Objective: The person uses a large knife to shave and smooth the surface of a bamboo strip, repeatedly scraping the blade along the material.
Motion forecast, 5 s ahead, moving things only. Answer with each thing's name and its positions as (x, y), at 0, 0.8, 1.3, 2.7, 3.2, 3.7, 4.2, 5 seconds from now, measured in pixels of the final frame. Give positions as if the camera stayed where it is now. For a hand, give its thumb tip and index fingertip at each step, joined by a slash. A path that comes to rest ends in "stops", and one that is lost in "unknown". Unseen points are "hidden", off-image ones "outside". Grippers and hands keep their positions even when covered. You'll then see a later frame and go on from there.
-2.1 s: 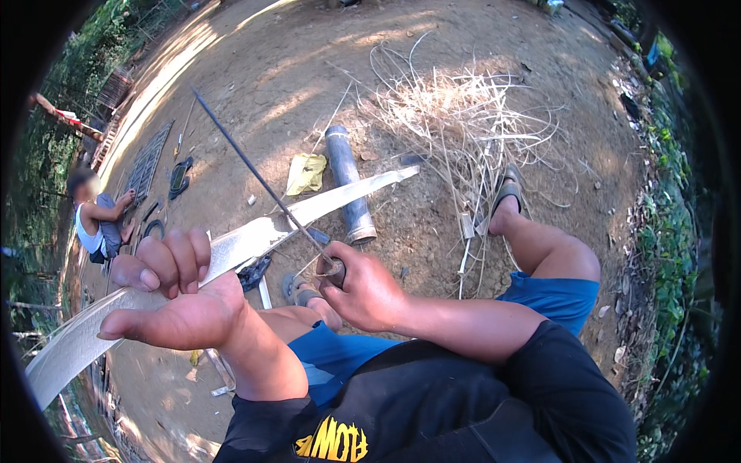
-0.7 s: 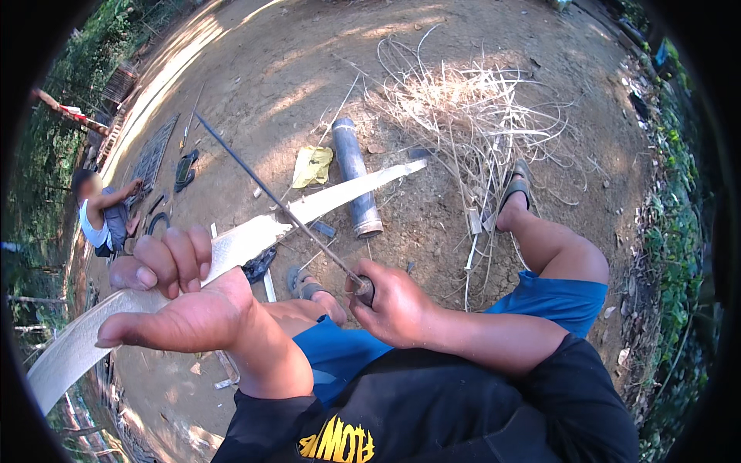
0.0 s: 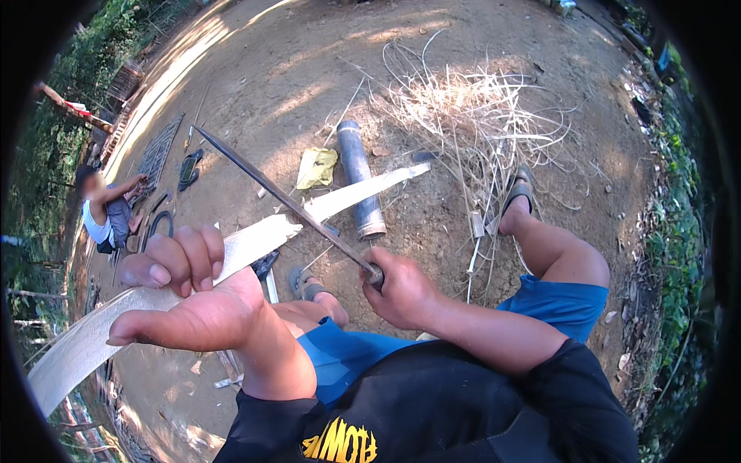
large knife: (299, 211) (330, 195) (349, 206) (338, 198) (333, 195) (381, 179) (404, 182) (455, 197)
long bamboo strip: (252, 241) (257, 238) (259, 229) (264, 206) (267, 202) (271, 197) (278, 205) (265, 192)
left hand: (105, 340)/(158, 270) (102, 333)/(157, 265) (96, 333)/(148, 265) (86, 291)/(134, 253) (87, 275)/(130, 248) (87, 238)/(116, 234) (88, 225)/(106, 232) (89, 241)/(131, 220)
right hand: (361, 286)/(364, 271) (383, 268)/(385, 254) (391, 266)/(394, 254) (392, 238)/(392, 229) (395, 228)/(392, 219) (427, 214)/(423, 205) (444, 212)/(441, 204) (451, 228)/(454, 233)

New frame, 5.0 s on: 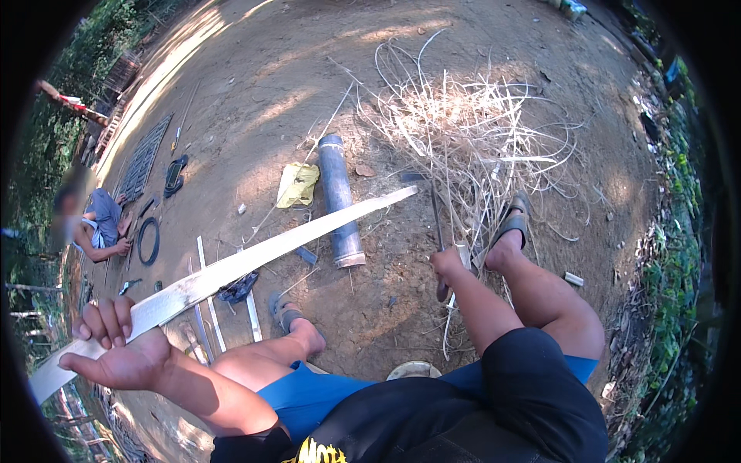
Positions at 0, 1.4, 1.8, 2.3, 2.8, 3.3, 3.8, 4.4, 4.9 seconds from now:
large knife: (438, 226) (261, 299) (273, 301) (272, 293) (288, 291) (294, 283) (300, 273) (312, 264) (265, 284)
long bamboo strip: (206, 281) (181, 384) (200, 408) (203, 403) (197, 402) (229, 420) (225, 402) (223, 372) (213, 363)
left hand: (63, 363)/(89, 333) (122, 445)/(131, 403) outside/(155, 429) outside/(149, 426) outside/(146, 426) outside/(168, 458) outside/(160, 457) outside/(145, 444) outside/(138, 432)
right hand: (431, 259)/(434, 263) (333, 376)/(332, 362) (339, 378)/(339, 366) (350, 362)/(349, 350) (370, 358)/(367, 345) (374, 358)/(372, 338) (373, 348)/(373, 332) (362, 336)/(362, 323) (355, 341)/(354, 326)

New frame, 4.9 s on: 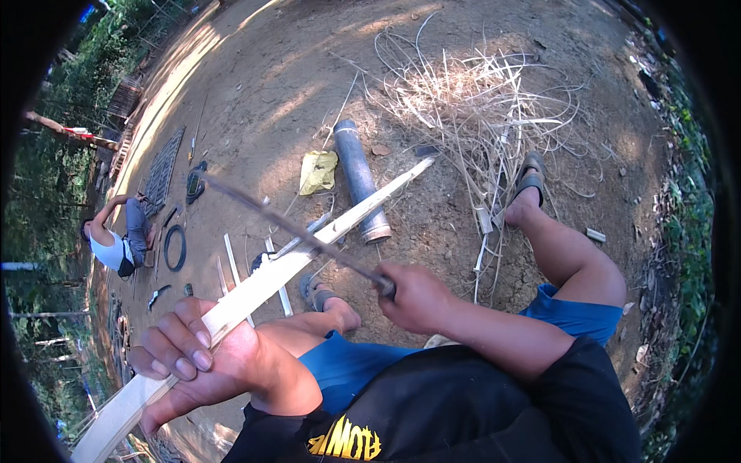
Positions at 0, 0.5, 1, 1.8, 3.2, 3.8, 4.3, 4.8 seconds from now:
large knife: (307, 237) (379, 197) (313, 232) (409, 175) (438, 173) (434, 181) (464, 193) (434, 202)
long bamboo strip: (257, 288) (249, 270) (238, 253) (243, 239) (264, 233) (259, 238) (239, 243) (221, 263)
left hand: (149, 428)/(166, 364) (132, 403)/(148, 341) (110, 355)/(132, 305) (106, 328)/(130, 293) (113, 304)/(136, 283) (120, 306)/(142, 282) (123, 322)/(146, 288) (120, 354)/(150, 299)
right hand: (396, 288)/(395, 275) (418, 264)/(419, 253) (397, 266)/(396, 253) (443, 216)/(441, 211) (460, 210)/(461, 205) (475, 213)/(474, 211) (467, 225)/(473, 227) (438, 241)/(444, 236)

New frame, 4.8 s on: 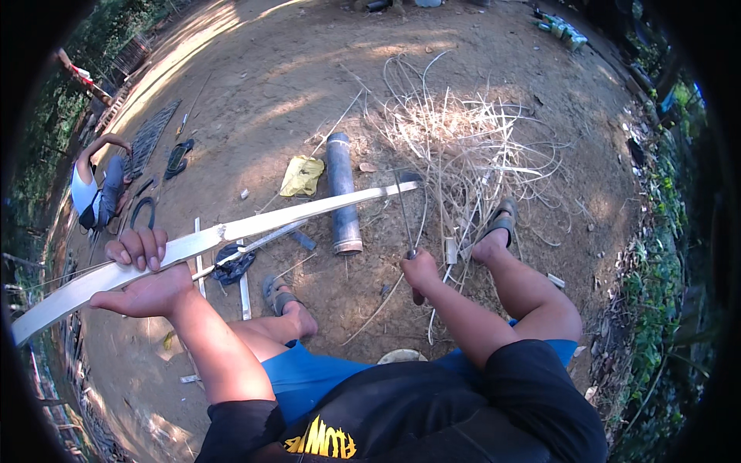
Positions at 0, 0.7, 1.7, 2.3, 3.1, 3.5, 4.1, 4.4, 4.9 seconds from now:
large knife: (408, 227) (340, 220) (414, 223) (299, 234) (271, 243) (322, 235) (362, 212) (331, 217) (389, 215)
long bamboo strip: (213, 237) (228, 256) (205, 243) (229, 257) (230, 263) (238, 250) (241, 240) (238, 229) (237, 232)
left hand: (86, 310)/(130, 258) (98, 300)/(136, 298) (105, 307)/(138, 265) (112, 335)/(151, 292) (113, 347)/(151, 299) (107, 339)/(144, 293) (97, 325)/(133, 284) (92, 303)/(125, 270) (94, 309)/(127, 278)
right hand: (406, 263)/(412, 259) (390, 259)/(390, 251) (408, 261)/(411, 262) (351, 306)/(349, 295) (351, 298)/(352, 286) (371, 284)/(370, 271) (394, 264)/(394, 255) (379, 264)/(377, 251) (399, 258)/(401, 252)

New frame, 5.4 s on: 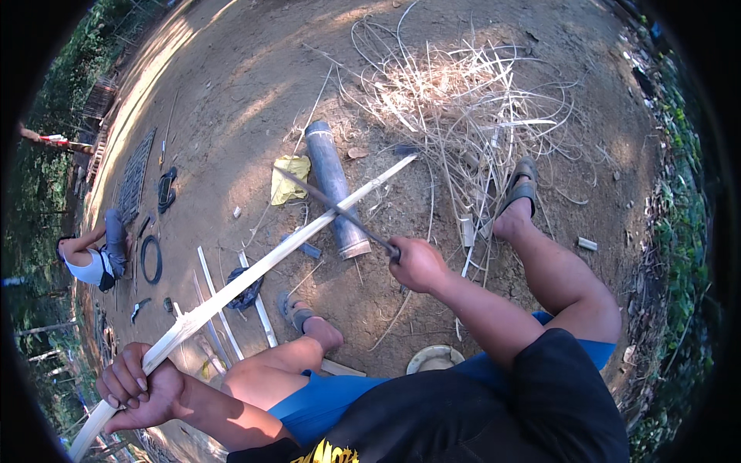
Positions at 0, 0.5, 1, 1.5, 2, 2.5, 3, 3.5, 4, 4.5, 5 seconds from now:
large knife: (342, 212) (397, 184) (416, 189) (444, 176) (354, 213) (267, 276) (272, 279) (282, 267) (354, 215) (382, 196) (334, 204)
long bamboo strip: (208, 309) (213, 290) (221, 284) (212, 285) (188, 314) (207, 361) (211, 373) (212, 364) (207, 325) (204, 297) (207, 289)
left hand: (106, 432)/(118, 399) (95, 405)/(109, 373) (93, 391)/(107, 364) (96, 373)/(109, 349) (110, 395)/(109, 354) (147, 451)/(148, 418) (153, 460)/(149, 424) outside/(147, 427) (122, 432)/(120, 386) (104, 404)/(107, 368) (95, 390)/(100, 356)
right hand: (402, 258)/(401, 246) (426, 228)/(424, 220) (441, 217)/(439, 208) (454, 211)/(457, 208) (377, 256)/(377, 246) (347, 343)/(342, 332) (357, 336)/(353, 323) (370, 324)/(366, 306) (409, 270)/(407, 255) (419, 240)/(417, 233) (409, 236)/(403, 227)

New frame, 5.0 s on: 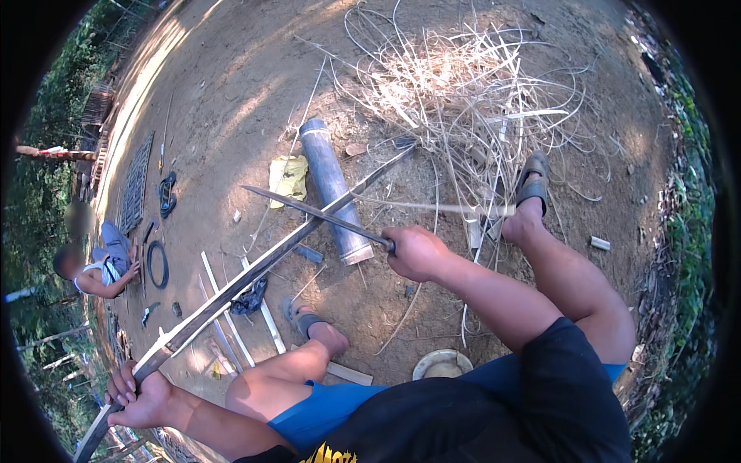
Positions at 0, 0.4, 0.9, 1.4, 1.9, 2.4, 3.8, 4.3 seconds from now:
large knife: (325, 216) (379, 181) (404, 166) (453, 170) (434, 178) (289, 268) (424, 188) (418, 183)
long bamboo strip: (203, 316) (206, 308) (217, 300) (221, 298) (204, 316) (203, 334) (221, 302) (220, 303)
left hand: (110, 422)/(111, 394) (108, 411)/(111, 384) (106, 405)/(115, 384) (108, 398)/(121, 381) (124, 404)/(126, 381) (130, 428)/(133, 401) (110, 403)/(118, 380) (113, 400)/(121, 373)
right hand: (406, 247)/(400, 236) (419, 224)/(414, 217) (441, 204)/(437, 195) (459, 203)/(460, 197) (439, 216)/(442, 214) (370, 295)/(366, 280) (446, 214)/(445, 204) (448, 214)/(448, 204)

